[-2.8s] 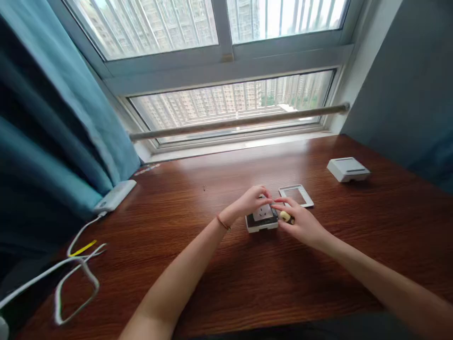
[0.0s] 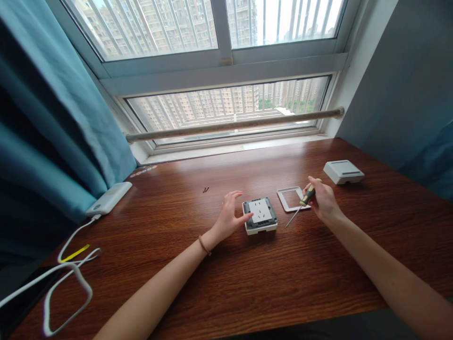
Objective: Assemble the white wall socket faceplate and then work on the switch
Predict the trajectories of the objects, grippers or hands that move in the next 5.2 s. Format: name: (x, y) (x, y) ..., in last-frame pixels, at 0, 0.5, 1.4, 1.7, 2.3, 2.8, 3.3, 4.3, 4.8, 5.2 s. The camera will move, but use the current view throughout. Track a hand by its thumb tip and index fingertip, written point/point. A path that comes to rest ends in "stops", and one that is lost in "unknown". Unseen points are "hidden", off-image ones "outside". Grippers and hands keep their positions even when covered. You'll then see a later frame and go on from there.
yellow and black screwdriver: (303, 201) (300, 195) (312, 229) (308, 235) (314, 232) (311, 235) (308, 236) (299, 256) (304, 251) (305, 248)
white and grey socket module: (260, 212) (259, 212) (269, 229) (271, 235) (279, 239) (276, 238) (275, 235) stops
white socket back box: (261, 226) (261, 226) (261, 226) (261, 226) (257, 213) (231, 199) (245, 217) (259, 214) (179, 189) (159, 190)
left hand: (250, 213)/(244, 194) (260, 230)/(252, 201) (269, 253)/(259, 213) (269, 255)/(266, 223) (255, 233)/(244, 197) (239, 210)/(211, 185) (252, 231)/(240, 203) (271, 239)/(242, 202) (191, 200)/(164, 185) (167, 197)/(143, 185)
right hand: (308, 177)/(309, 190) (307, 178)/(309, 188) (283, 206)/(288, 208) (276, 223)/(278, 218) (282, 223)/(289, 222) (277, 222)/(287, 224) (275, 220)/(282, 222) (274, 217)/(273, 223) (282, 206)/(275, 208) (282, 204)/(276, 210)

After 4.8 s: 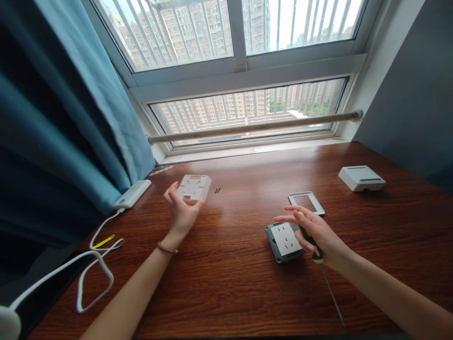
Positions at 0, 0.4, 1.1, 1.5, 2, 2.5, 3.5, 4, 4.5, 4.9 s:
yellow and black screwdriver: (317, 257) (318, 254) (323, 243) (340, 193) (337, 193) (335, 194) (339, 200) (341, 205) stops
white socket back box: (194, 188) (175, 188) stops
white square socket faceplate frame: (306, 203) (306, 203) (306, 203) (306, 203) (306, 203) (306, 203) (294, 202) (269, 211) (273, 218) (282, 229)
left hand: (204, 199)/(180, 183) (181, 195)/(161, 182) (199, 188)/(183, 176) (282, 261)/(274, 215) (278, 259)/(273, 221) (276, 256)/(271, 218) (276, 246)/(262, 211) unknown
right hand: (294, 210)/(286, 212) (294, 208)/(287, 213) (300, 200)/(296, 208) (331, 189)/(329, 187) (330, 191)/(330, 188) (323, 191)/(328, 183) (314, 194)/(316, 194) (293, 216)/(293, 207) (296, 232)/(284, 199) (305, 243)/(288, 209)

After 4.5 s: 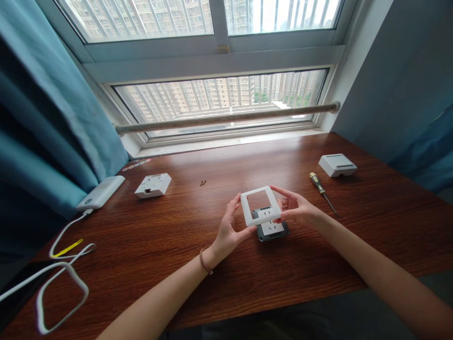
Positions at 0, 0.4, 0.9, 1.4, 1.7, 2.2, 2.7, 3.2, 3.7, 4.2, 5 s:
white and grey socket module: (271, 225) (271, 225) (270, 221) (271, 222) (270, 222) (269, 217) (262, 214) (260, 210) (259, 210) (228, 188) (183, 181)
white square socket faceplate frame: (260, 206) (268, 215) (269, 220) (271, 222) (270, 222) (269, 217) (262, 213) (260, 210) (260, 210) (228, 188) (183, 181)
left hand: (256, 228)/(241, 196) (263, 241)/(250, 203) (267, 247)/(255, 208) (269, 251)/(256, 210) (267, 248)/(255, 210) (265, 242)/(254, 204) (255, 219)/(256, 211) (253, 215)/(251, 205) (250, 214)/(248, 207) (219, 193)/(216, 190) (175, 185)/(169, 188)
right hand: (282, 217)/(270, 187) (290, 227)/(274, 197) (290, 232)/(275, 205) (292, 233)/(277, 207) (291, 230)/(275, 205) (279, 216)/(272, 202) (273, 211)/(268, 196) (270, 213)/(265, 206) (269, 212)/(268, 209) (270, 208)/(268, 204) (269, 209)/(269, 209)

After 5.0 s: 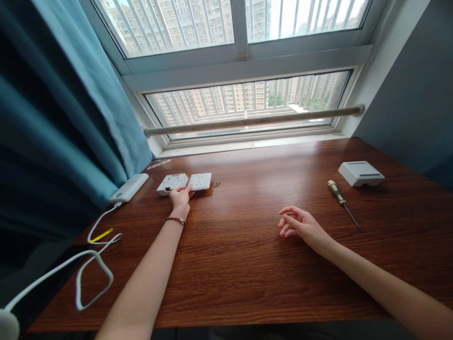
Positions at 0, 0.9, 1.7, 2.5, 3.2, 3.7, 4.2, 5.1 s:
white wall switch with box: (361, 173) (361, 173) (359, 172) (313, 180) (276, 207) (272, 214) stops
white square switch faceplate frame: (362, 170) (362, 170) (363, 168) (317, 176) (277, 205) (273, 212) stops
left hand: (192, 185)/(186, 187) (187, 185)/(180, 186) (267, 216)/(274, 205) (317, 202)/(294, 175) (269, 226)/(260, 196) (264, 236)/(258, 201) stops
right hand: (283, 216)/(282, 215) (285, 213)/(283, 212) (347, 179)/(392, 163) (308, 195)/(335, 168) (293, 223)/(293, 198) (294, 227)/(291, 207) (294, 221)/(293, 202) (294, 225)/(291, 206)

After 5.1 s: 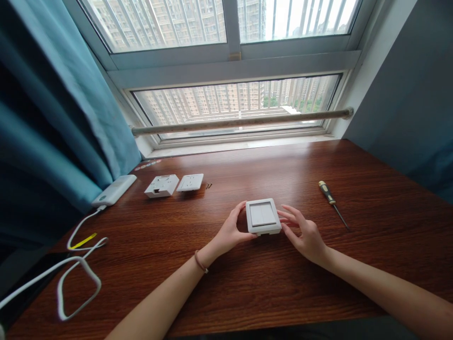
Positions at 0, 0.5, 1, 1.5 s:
white square switch faceplate frame: (263, 214) (263, 214) (263, 214) (281, 188)
right hand: (285, 227)/(283, 207) (285, 225)/(284, 207) (283, 231)/(274, 222) (298, 202)/(294, 197)

